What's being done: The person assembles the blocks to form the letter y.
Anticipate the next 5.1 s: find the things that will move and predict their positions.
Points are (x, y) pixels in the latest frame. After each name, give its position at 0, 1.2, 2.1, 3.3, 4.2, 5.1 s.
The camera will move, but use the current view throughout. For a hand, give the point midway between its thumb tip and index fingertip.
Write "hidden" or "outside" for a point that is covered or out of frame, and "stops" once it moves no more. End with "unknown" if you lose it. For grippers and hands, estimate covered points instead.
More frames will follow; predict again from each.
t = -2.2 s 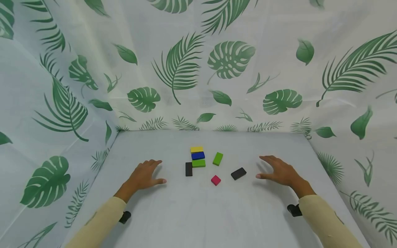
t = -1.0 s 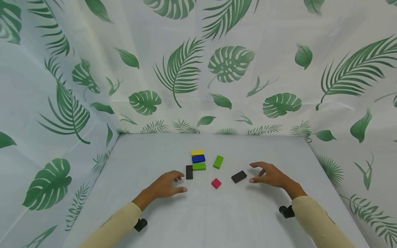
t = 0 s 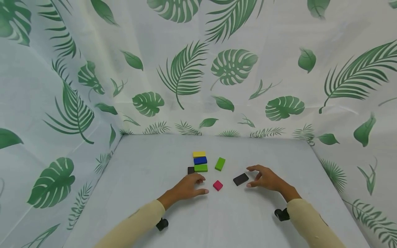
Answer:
black rectangular block: (241, 179) (241, 179) (240, 180) (239, 180) (237, 181) (234, 184)
left hand: (213, 186) (223, 187) (225, 188) (222, 186) (219, 188) (218, 190)
right hand: (253, 176) (248, 179) (248, 180) (248, 180) (246, 180) (242, 183)

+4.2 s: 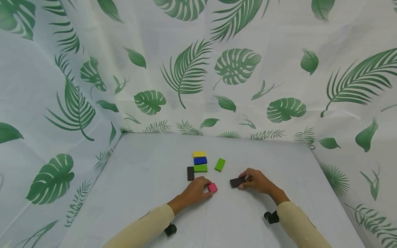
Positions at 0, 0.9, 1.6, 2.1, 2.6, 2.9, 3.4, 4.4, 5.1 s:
black rectangular block: (237, 182) (234, 185) (233, 185) (232, 184) (231, 184) (230, 184) (228, 184) (225, 185) (222, 185)
right hand: (246, 182) (242, 184) (241, 183) (241, 182) (240, 182) (239, 182) (237, 183) (233, 184) (230, 183)

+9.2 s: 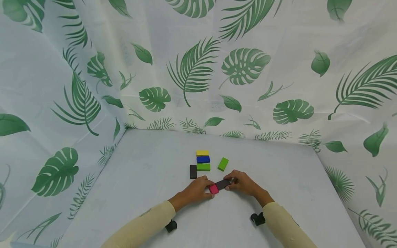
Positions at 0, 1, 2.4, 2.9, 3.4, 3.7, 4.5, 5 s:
right hand: (231, 183) (231, 184) (235, 171) (233, 163) (230, 164) stops

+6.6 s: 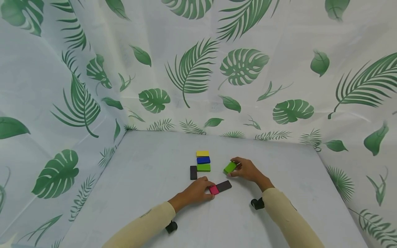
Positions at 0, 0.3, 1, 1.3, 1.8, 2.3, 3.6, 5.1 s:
green rectangular block: (230, 167) (231, 168) (234, 172) (235, 174) (237, 175) (237, 177) stops
right hand: (236, 168) (237, 168) (240, 172) (241, 174) (242, 176) (242, 177) stops

